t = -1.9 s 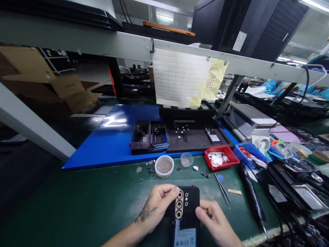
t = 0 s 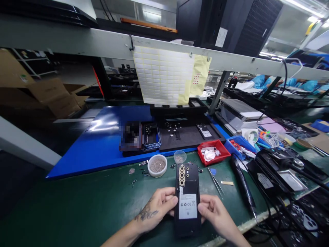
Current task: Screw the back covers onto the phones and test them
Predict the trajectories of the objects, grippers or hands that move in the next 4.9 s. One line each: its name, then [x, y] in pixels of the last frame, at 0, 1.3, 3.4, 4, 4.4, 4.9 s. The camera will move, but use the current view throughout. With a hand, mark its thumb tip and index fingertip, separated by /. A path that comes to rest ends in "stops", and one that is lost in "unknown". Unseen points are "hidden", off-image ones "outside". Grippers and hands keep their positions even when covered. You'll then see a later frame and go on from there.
black smartphone: [188, 200] [188, 187] [181, 212] [176, 213] [172, 218] [170, 218]
black electric screwdriver: [244, 185] [244, 185] [255, 190] [205, 157] [194, 158] [195, 163]
left hand: [181, 199]/[187, 197] [185, 213]/[182, 188] [173, 233]/[180, 200] [190, 230]/[188, 195] [183, 209]/[183, 197] [173, 188]/[175, 186]
right hand: [198, 206]/[190, 205] [184, 217]/[185, 199] [252, 187]/[251, 177] [196, 153]/[199, 154] [191, 153]/[191, 155] [201, 155]/[194, 158]

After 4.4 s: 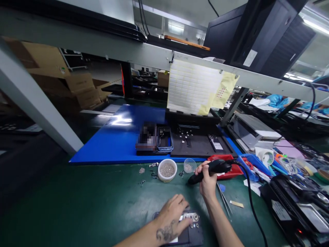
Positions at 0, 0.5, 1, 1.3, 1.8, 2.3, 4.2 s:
black electric screwdriver: [211, 170] [213, 176] [213, 176] [219, 181] [243, 229] [237, 225] [236, 233]
left hand: [190, 222]/[191, 209] [182, 197]/[184, 195] [183, 196]/[184, 199] [185, 202]/[188, 194] outside/[195, 207] outside/[195, 211] outside/[196, 210]
right hand: [207, 164]/[205, 166] [218, 168]/[209, 171] [216, 169]/[208, 171] [227, 185]/[212, 178] outside/[232, 219] [271, 240]/[224, 217] [209, 226]/[212, 221]

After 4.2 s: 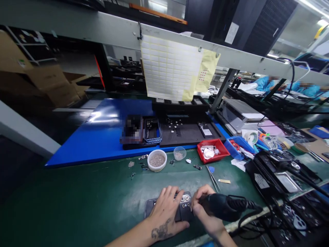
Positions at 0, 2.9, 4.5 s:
black smartphone: [169, 209] [147, 222] [147, 208]
black electric screwdriver: [218, 206] [238, 180] [238, 180]
small white sticker: hidden outside [153, 231]
left hand: [185, 228]/[185, 192] [137, 222]/[157, 208] [151, 212]/[150, 193]
right hand: [194, 204]/[198, 199] [158, 243]/outside [173, 231]/[172, 238]

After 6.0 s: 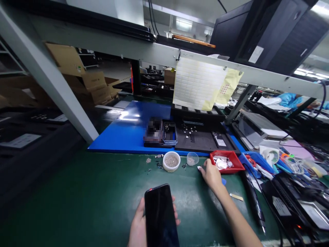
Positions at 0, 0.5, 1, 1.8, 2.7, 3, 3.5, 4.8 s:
black smartphone: [161, 220] [182, 213] [181, 208] [176, 206] [177, 206] [179, 209] [177, 207] [184, 211]
left hand: [149, 196]/[175, 198] [173, 182]/[196, 196] [173, 172]/[195, 191] [169, 172]/[191, 190] [170, 172]/[191, 189] [172, 175]/[194, 190] [170, 173]/[191, 188] [178, 211]/[176, 193]
right hand: [201, 170]/[203, 168] [197, 205]/[167, 219] [193, 198]/[166, 214] [189, 196]/[164, 210] [189, 199]/[171, 203] [180, 206]/[176, 211] [182, 219]/[177, 200] [194, 198]/[187, 193]

